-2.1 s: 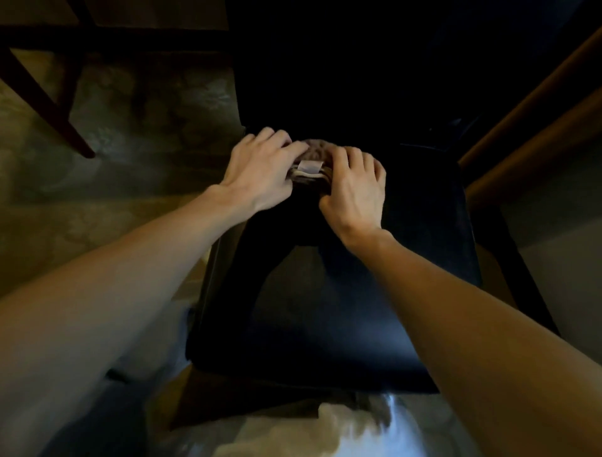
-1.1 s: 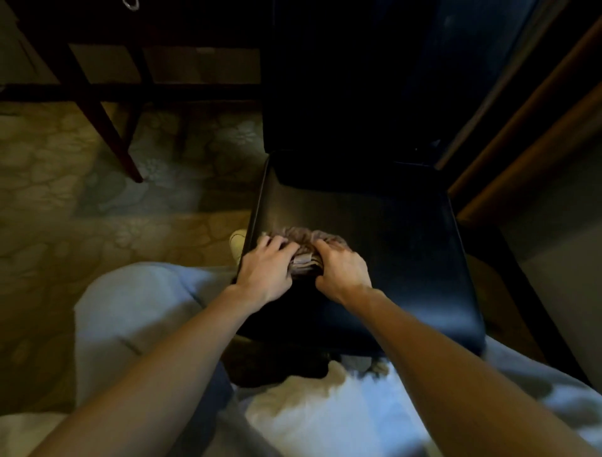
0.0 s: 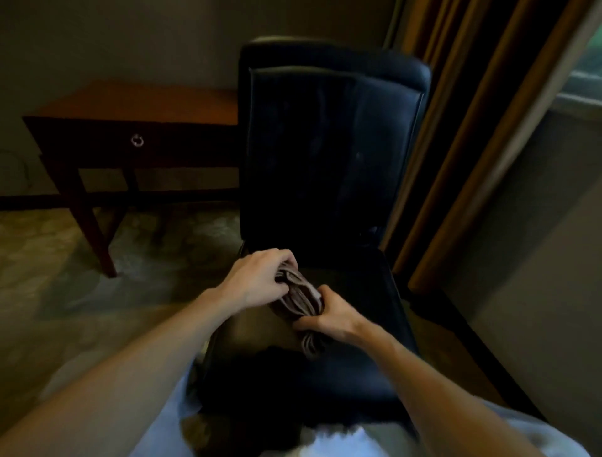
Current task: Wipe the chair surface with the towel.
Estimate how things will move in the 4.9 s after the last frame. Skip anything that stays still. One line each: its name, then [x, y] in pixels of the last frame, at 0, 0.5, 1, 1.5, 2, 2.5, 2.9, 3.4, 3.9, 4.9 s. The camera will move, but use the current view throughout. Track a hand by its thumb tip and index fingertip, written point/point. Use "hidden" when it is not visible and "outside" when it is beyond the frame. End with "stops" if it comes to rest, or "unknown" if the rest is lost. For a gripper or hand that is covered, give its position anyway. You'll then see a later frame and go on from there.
brown towel: [299, 300] [359, 134] [390, 97] [369, 164] [365, 211] [365, 243] [367, 249] [371, 288] [340, 277] [224, 156]
left hand: [287, 284]/[297, 269] [338, 149]/[346, 121] [368, 120]/[382, 90] [350, 173]/[357, 162] [346, 226]/[352, 208] [349, 262]/[361, 243] [357, 256]/[358, 246] [356, 288]/[360, 290] [275, 236]/[283, 235] [107, 97]/[95, 71]
right hand: [295, 324]/[306, 299] [372, 150]/[365, 118] [386, 128]/[387, 93] [366, 175]/[364, 164] [363, 222]/[362, 207] [372, 257]/[364, 241] [373, 252]/[367, 247] [385, 291]/[372, 288] [356, 281]/[350, 271] [245, 176]/[245, 160]

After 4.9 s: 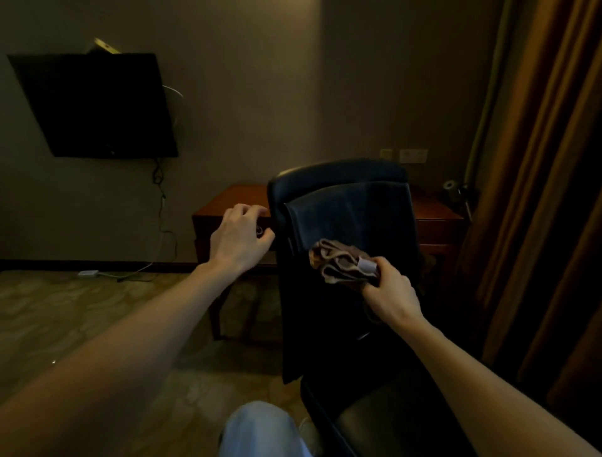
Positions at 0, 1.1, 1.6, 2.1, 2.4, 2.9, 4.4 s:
brown towel: [344, 265] [307, 223] [310, 330] [319, 245] [305, 294] [370, 355] outside
black swivel chair: [356, 306] [336, 296] [332, 295] [328, 331] [322, 374] outside outside
left hand: [272, 226]/[266, 208] [270, 263]/[275, 248] [261, 261]/[270, 258] [257, 288]/[263, 278] [253, 324]/[263, 314] [327, 375]/[332, 357] [553, 302]/[524, 245]
right hand: [361, 282]/[361, 268] [325, 237]/[334, 201] [315, 351]/[327, 311] [332, 254]/[344, 217] [318, 328]/[318, 273] [390, 381]/[405, 309] outside

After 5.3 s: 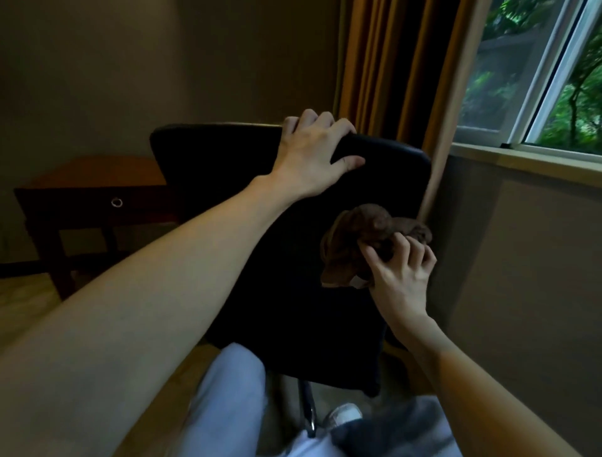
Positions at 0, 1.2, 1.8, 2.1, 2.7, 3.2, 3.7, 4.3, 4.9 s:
brown towel: [365, 243] [399, 156] [343, 319] [323, 288] [318, 137] [322, 285] [303, 253] [308, 182] [317, 308]
black swivel chair: [301, 259] [320, 224] [305, 211] [309, 210] [304, 216] [312, 205] [318, 207] [321, 211] [314, 200]
left hand: [362, 154]/[351, 132] [307, 142]/[305, 124] [284, 140]/[282, 127] [289, 140]/[290, 128] [258, 137]/[253, 127] [264, 137]/[255, 128] [270, 138]/[267, 127] [245, 148]/[242, 148] [252, 160]/[251, 157]
right hand: [373, 265]/[369, 239] [390, 167]/[414, 142] [328, 343]/[324, 329] [316, 300]/[318, 279] [305, 153]/[317, 130] [315, 300]/[313, 285] [294, 261]/[300, 241] [309, 192]/[311, 175] [316, 323]/[311, 303]

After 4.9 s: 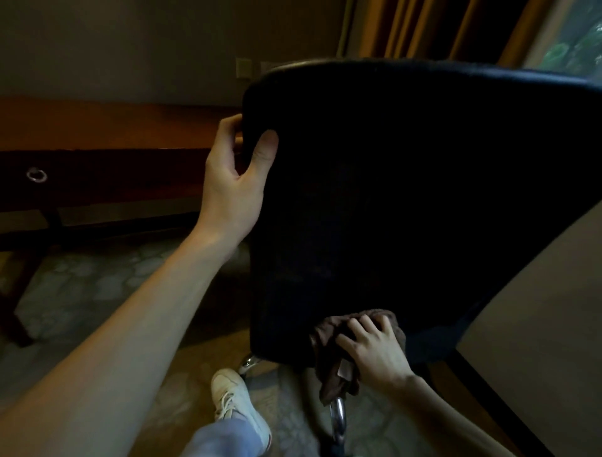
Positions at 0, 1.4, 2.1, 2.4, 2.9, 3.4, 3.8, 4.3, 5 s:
brown towel: [350, 347] [303, 340] [274, 231] [271, 324] [278, 282] [268, 347] [271, 378] [320, 302] [291, 377]
black swivel chair: [395, 217] [374, 212] [382, 208] [353, 211] [376, 204] [347, 238] [345, 239] [363, 219] [345, 236]
left hand: [271, 129]/[267, 122] [240, 189]/[262, 189] [192, 219]/[254, 236] [184, 221]/[248, 239] [210, 246]/[258, 266] [203, 278]/[250, 299] [198, 290]/[249, 300] [230, 303]/[257, 315] [220, 296]/[235, 309]
right hand: [350, 369]/[341, 340] [304, 349]/[298, 321] [268, 241]/[264, 211] [271, 339]/[260, 316] [279, 284]/[292, 255] [260, 369]/[259, 349] [269, 396]/[260, 371] [306, 319]/[328, 292] [288, 394]/[283, 370]

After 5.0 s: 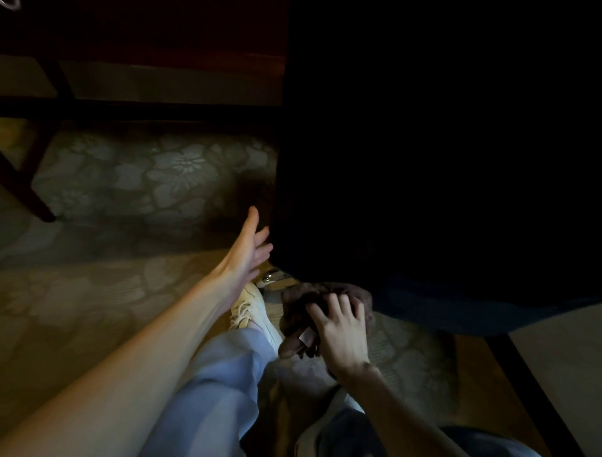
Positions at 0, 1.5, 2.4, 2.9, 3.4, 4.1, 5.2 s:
brown towel: [320, 314] [438, 309] [412, 369] outside [492, 326] [471, 375] [405, 301]
black swivel chair: [437, 155] [469, 145] [456, 178] [494, 151] [501, 191] [501, 191] [414, 174]
left hand: [249, 211]/[264, 228] [318, 230]/[330, 245] [357, 215]/[326, 249] [428, 234]/[419, 258] [421, 215]/[397, 238] [430, 214]/[397, 238] [270, 221]/[273, 173]
right hand: [315, 330]/[312, 305] [432, 320]/[443, 290] [409, 371]/[408, 339] outside [471, 336]/[495, 318] [473, 389]/[490, 369] [360, 309]/[397, 316]

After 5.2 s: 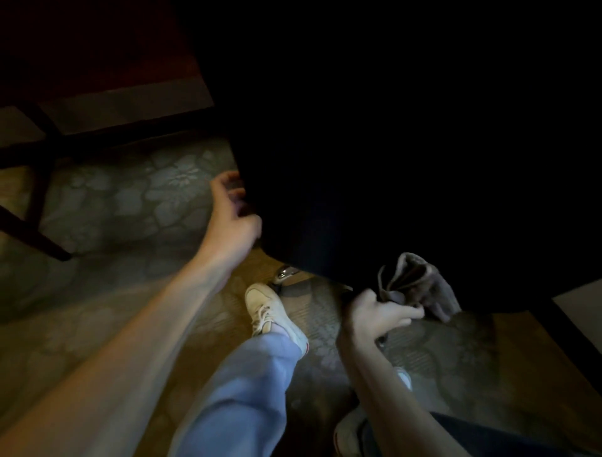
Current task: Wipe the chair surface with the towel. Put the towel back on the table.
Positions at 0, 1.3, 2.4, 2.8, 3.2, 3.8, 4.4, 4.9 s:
brown towel: [419, 287] [428, 365] [43, 179] hidden hidden hidden hidden hidden
black swivel chair: [404, 146] [450, 209] [450, 209] [450, 209] [450, 209] [450, 209] [450, 209] hidden
left hand: [252, 232]/[244, 180] [311, 275]/[346, 275] outside/[50, 148] unknown
right hand: [370, 304]/[412, 303] outside/[404, 340] [28, 121]/[58, 129] unknown

